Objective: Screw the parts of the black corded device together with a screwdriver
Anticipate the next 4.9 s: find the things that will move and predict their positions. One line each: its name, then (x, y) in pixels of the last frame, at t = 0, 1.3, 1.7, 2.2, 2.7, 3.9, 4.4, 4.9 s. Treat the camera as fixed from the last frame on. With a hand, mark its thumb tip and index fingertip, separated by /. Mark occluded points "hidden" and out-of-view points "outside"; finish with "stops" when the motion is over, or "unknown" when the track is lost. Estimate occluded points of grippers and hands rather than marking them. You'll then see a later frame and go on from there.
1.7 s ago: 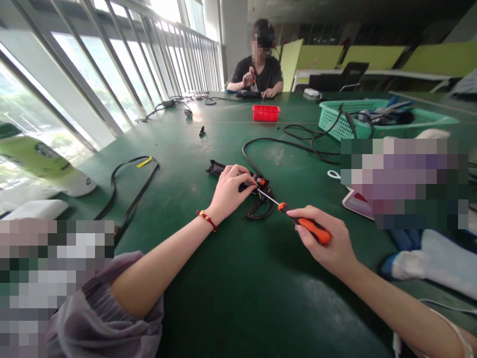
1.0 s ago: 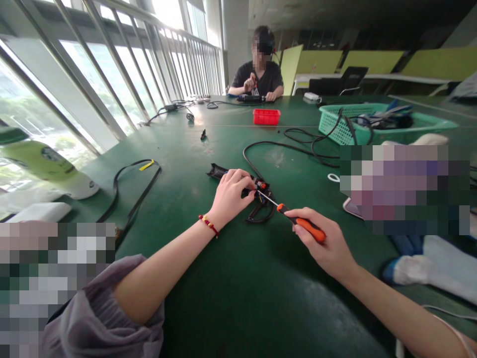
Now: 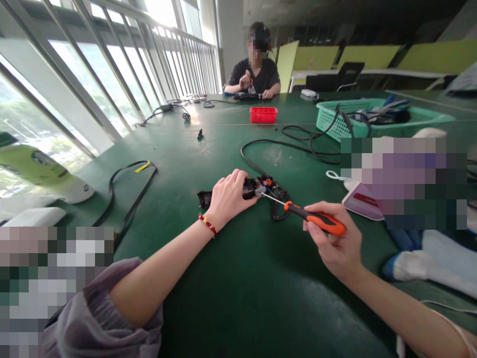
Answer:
orange and black screwdriver: (307, 215) (310, 214) (309, 222) (309, 222) (308, 220) (308, 221) (304, 228) (317, 219)
right hand: (307, 223)/(307, 212) (304, 228)/(321, 205) (305, 227)/(320, 204) (303, 224)/(307, 211) (301, 229)/(315, 203) (301, 225)/(310, 209) (297, 233)/(312, 204) (313, 218)/(311, 221)

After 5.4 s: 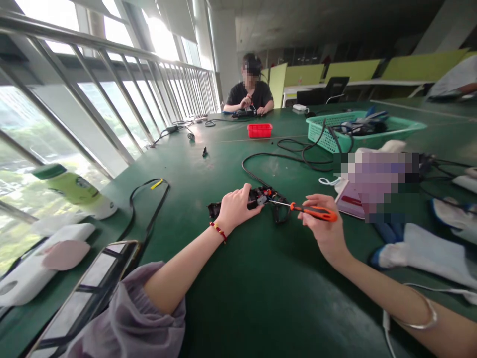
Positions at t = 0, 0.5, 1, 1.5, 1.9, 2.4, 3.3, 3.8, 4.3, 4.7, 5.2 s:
black corded device: (244, 203) (247, 209) (248, 202) (248, 197) (246, 197) (247, 198) (247, 197) (229, 202) (140, 188) (143, 191) (175, 180)
orange and black screwdriver: (307, 210) (307, 219) (306, 213) (308, 211) (308, 212) (306, 208) (306, 214) (283, 244) (284, 241) (284, 240) (288, 232)
left hand: (261, 205)/(251, 192) (263, 206)/(251, 193) (262, 204)/(250, 192) (261, 204)/(250, 191) (262, 204)/(251, 191) (262, 204)/(250, 191) (255, 207)/(254, 190) (233, 209)/(227, 207) (162, 182)/(135, 194) (159, 197)/(142, 191) (189, 186)/(179, 176)
right hand: (305, 213)/(309, 203) (306, 212)/(310, 206) (301, 215)/(310, 203) (302, 213)/(313, 199) (304, 210)/(310, 202) (301, 214)/(315, 197) (303, 212)/(308, 204) (281, 254)/(268, 244) (281, 251)/(270, 244) (281, 251)/(270, 244) (283, 241)/(274, 230)

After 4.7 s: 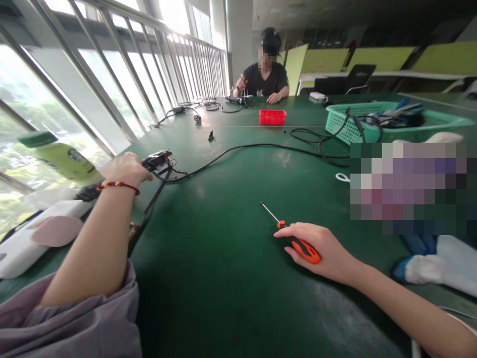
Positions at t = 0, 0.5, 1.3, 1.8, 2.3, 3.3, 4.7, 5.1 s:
black corded device: (138, 169) (172, 157) (260, 183) stops
orange and black screwdriver: (294, 239) (299, 231) (303, 213) (304, 213) (304, 212) (299, 225) stops
left hand: (157, 178)/(139, 170) (190, 168)/(179, 157) (188, 172)/(193, 166) (185, 183)/(189, 186) (256, 214)/(261, 217) (260, 188)/(265, 188) (250, 197)/(256, 195) (252, 209)/(254, 211)
right hand: (289, 250)/(277, 241) (293, 239)/(283, 226) (299, 225)/(292, 208) (299, 226)/(292, 208) (300, 225)/(292, 208) (290, 242)/(286, 225) (291, 240)/(285, 220) (291, 240)/(285, 220)

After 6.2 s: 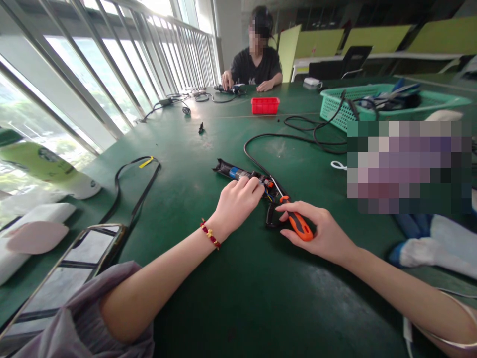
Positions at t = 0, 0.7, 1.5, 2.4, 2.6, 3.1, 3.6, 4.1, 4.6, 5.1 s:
orange and black screwdriver: (293, 214) (296, 210) (313, 221) (313, 208) (313, 208) (313, 215) (313, 209) (310, 212) (313, 214) (314, 210)
left hand: (259, 191)/(260, 190) (257, 190)/(261, 188) (256, 193)/(263, 173) (245, 190)/(241, 179) stops
right hand: (284, 232)/(277, 211) (288, 224)/(280, 201) (302, 225)/(302, 214) (306, 216)/(311, 203) (305, 217)/(309, 204) (309, 224)/(307, 210) (317, 223)/(325, 206) (311, 224)/(319, 207) (312, 220)/(316, 209) (310, 219)/(326, 196)

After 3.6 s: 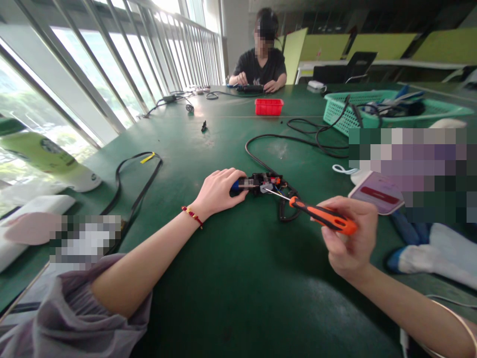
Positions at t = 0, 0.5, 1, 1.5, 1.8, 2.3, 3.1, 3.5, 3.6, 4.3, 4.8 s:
black corded device: (246, 184) (246, 183) (246, 184) (246, 184) (246, 184) (246, 184) (246, 184) (247, 184) (246, 184) (247, 183) (221, 183)
orange and black screwdriver: (314, 211) (311, 214) (314, 217) (315, 212) (315, 209) (313, 220) (313, 217) (313, 217) (313, 217) (310, 222) (284, 247)
left hand: (246, 191)/(245, 180) (245, 192)/(245, 180) (244, 192)/(244, 180) (244, 193)/(245, 180) (243, 192)/(244, 180) (244, 192)/(244, 180) (244, 192)/(244, 180) (244, 192)/(244, 180) (244, 192)/(244, 180) (245, 192)/(245, 180) (223, 192)/(219, 186)
right hand: (318, 225)/(326, 208) (312, 226)/(320, 209) (313, 222)/(317, 211) (311, 221)/(328, 199) (310, 220)/(319, 201) (309, 222)/(323, 197) (306, 220)/(319, 193) (305, 220)/(312, 202) (303, 219)/(307, 209) (297, 230)/(295, 216) (282, 260)/(271, 252)

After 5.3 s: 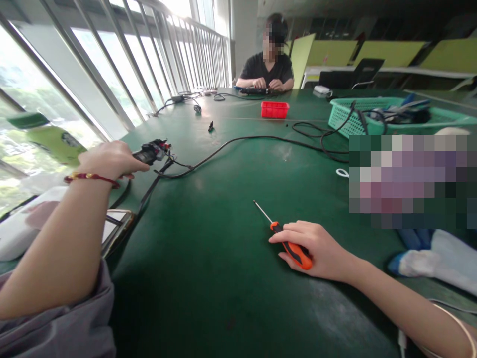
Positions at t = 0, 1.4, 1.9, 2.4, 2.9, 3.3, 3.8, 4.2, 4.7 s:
orange and black screwdriver: (287, 242) (300, 207) (295, 209) (296, 209) (296, 208) (296, 211) (302, 214) (307, 211) (317, 235)
small dark screw: hidden (180, 186) (180, 186) (180, 186) (204, 180) (225, 175) hidden hidden hidden
right hand: (284, 255)/(273, 246) (294, 220)/(287, 203) (292, 222)/(284, 205) (292, 222)/(284, 206) (293, 223)/(284, 206) (290, 226)/(284, 209) (293, 229)/(287, 210) (300, 225)/(295, 209) (310, 243)/(298, 233)

